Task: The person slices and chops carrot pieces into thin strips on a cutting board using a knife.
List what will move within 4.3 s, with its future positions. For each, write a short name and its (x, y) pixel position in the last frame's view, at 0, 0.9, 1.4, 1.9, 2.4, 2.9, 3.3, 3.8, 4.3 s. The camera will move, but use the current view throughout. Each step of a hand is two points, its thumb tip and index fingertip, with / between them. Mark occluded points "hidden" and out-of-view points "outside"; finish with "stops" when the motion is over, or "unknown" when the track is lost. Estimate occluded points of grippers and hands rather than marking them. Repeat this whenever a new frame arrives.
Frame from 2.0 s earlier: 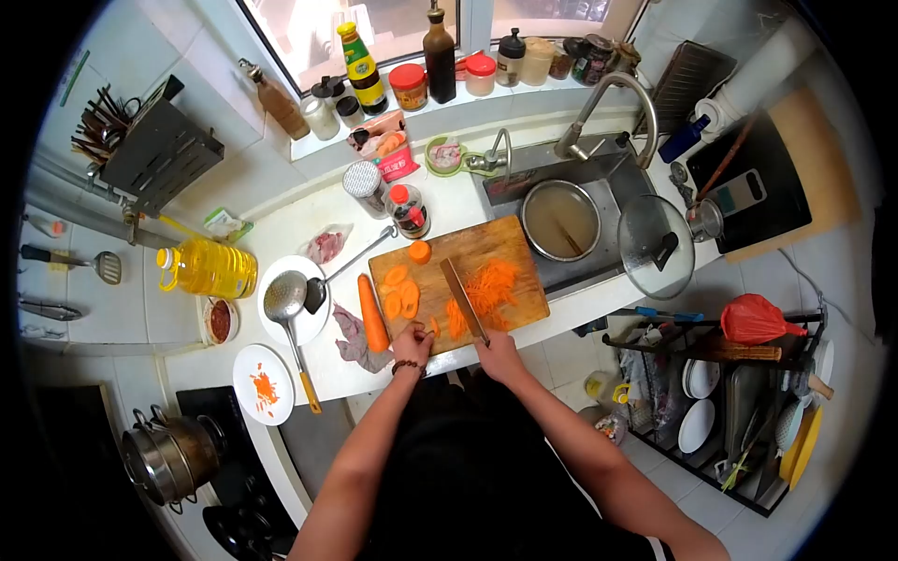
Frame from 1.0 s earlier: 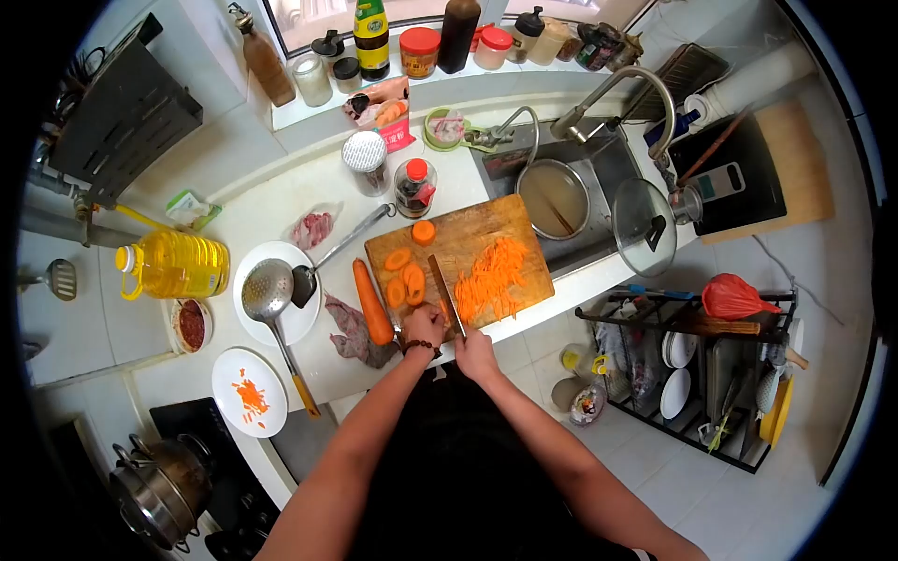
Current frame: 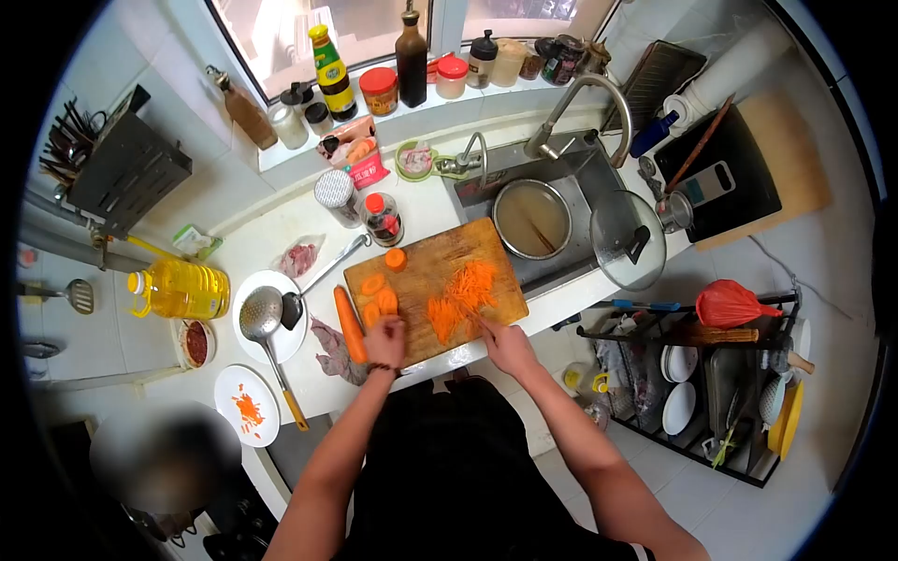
kitchen cleaver: (473, 314) (488, 325) (485, 327) (485, 325) (458, 333) (439, 335) (434, 333) (429, 331) (420, 333)
pile of carrot strips: (463, 296) (477, 280) (463, 297) stops
small stack of carrot slices: (386, 302) (386, 302) (386, 298) (387, 295) (385, 298) (413, 335) (416, 338) (412, 340) (412, 346)
left hand: (400, 323)/(395, 320) (473, 307)/(468, 304) (412, 301)/(408, 300) (395, 303)/(382, 281) (386, 295)/(372, 281) (419, 337)/(407, 326) (415, 345)/(403, 334) (408, 339)/(396, 327) (412, 345)/(407, 333)
right hand: (486, 334)/(483, 321) (516, 323)/(498, 313) (523, 329)/(511, 318) (517, 354)/(513, 339) (474, 375)/(478, 361) (454, 371)/(456, 370) (449, 368)/(450, 360) (441, 368)/(443, 359) (432, 369)/(435, 356)

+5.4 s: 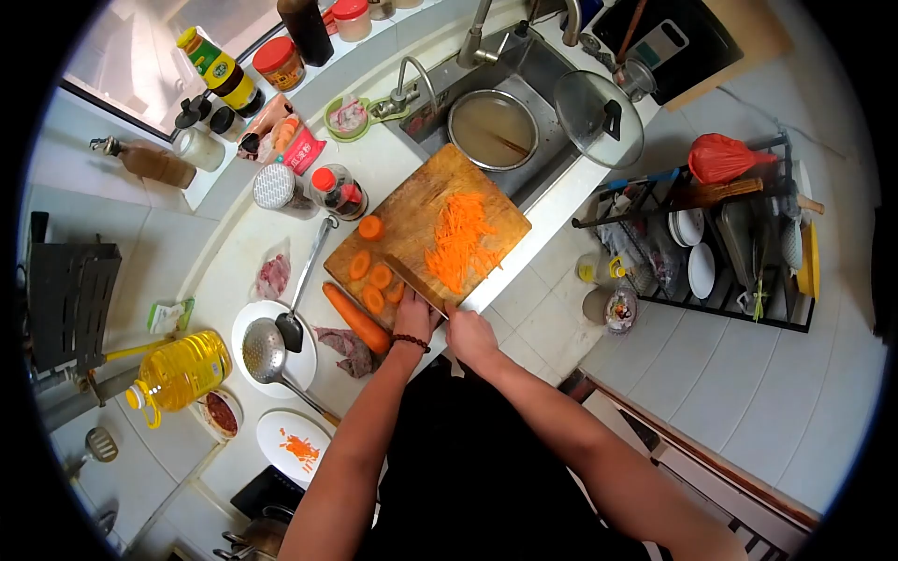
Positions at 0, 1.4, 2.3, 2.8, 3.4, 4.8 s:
kitchen cleaver: (418, 288) (420, 292) (407, 281) (417, 293) (429, 250) (495, 273)
right hand: (454, 324)/(452, 312) (453, 330)/(452, 324) (444, 318)/(443, 313) (451, 331)/(449, 326) (453, 284)/(458, 288) (537, 258)/(534, 256)

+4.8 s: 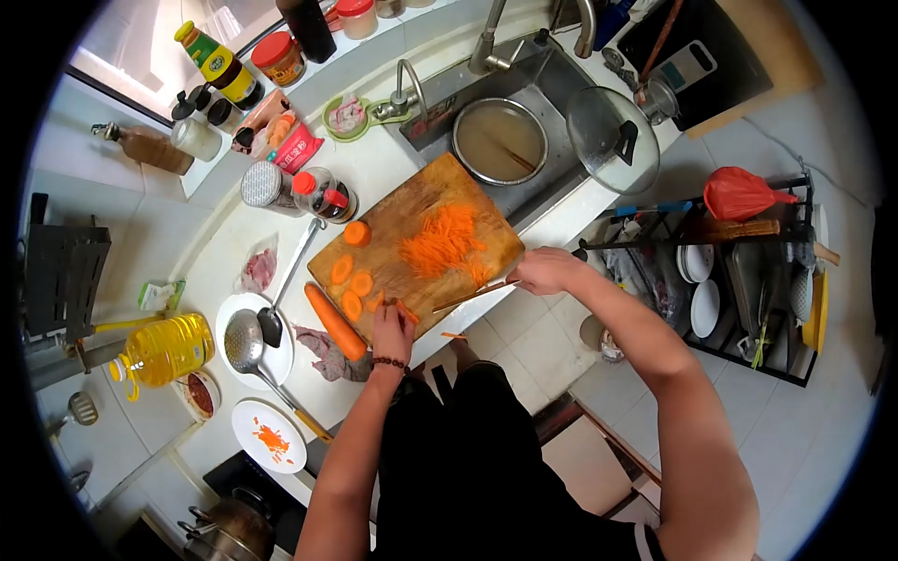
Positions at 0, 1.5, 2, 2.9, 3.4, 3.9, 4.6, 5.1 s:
kitchen cleaver: (477, 295) (524, 298) (475, 299) (405, 322) (400, 319) (405, 305) (425, 298) (429, 290)
left hand: (404, 318)/(400, 316) (452, 310)/(450, 301) (386, 300)/(381, 298) (403, 325)/(396, 312) (404, 323)/(399, 310) (405, 315)/(397, 314) (404, 313)/(394, 308) (385, 316)/(378, 306)
right hand: (524, 284)/(521, 282) (558, 322)/(548, 312) (505, 339)/(499, 334) (430, 356)/(432, 352) (430, 360)/(431, 353) (434, 342)/(436, 340) (447, 328)/(446, 322) (456, 330)/(455, 325)

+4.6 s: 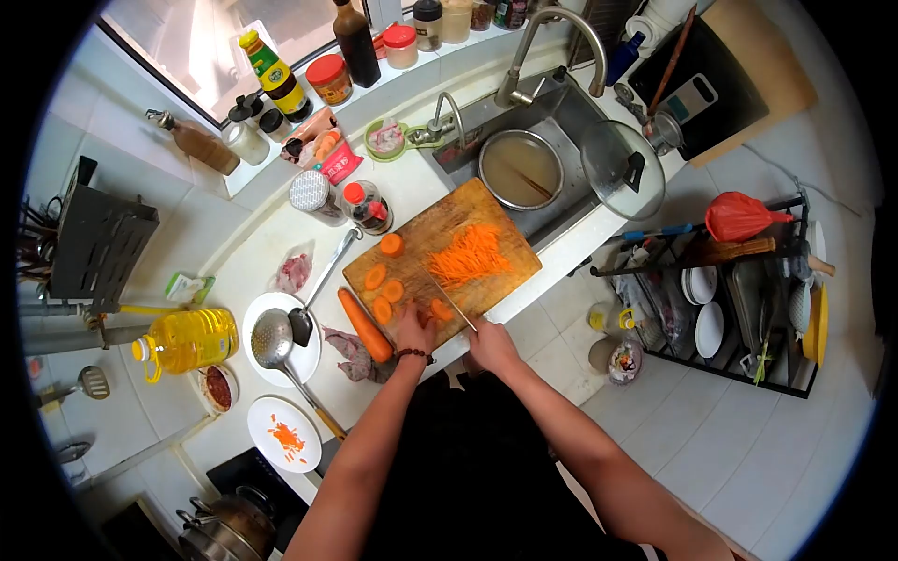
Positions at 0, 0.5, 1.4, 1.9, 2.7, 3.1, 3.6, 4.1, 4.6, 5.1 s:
kitchen cleaver: (453, 304) (458, 297) (452, 301) (443, 298) (436, 304) (428, 293) (432, 301) (432, 301) (428, 296) (424, 295)
left hand: (431, 318)/(423, 313) (414, 321)/(408, 311) (436, 312)/(426, 309) (429, 309)/(420, 305) (437, 309)/(431, 294) (438, 307)/(430, 292) (440, 308)/(436, 297) stops

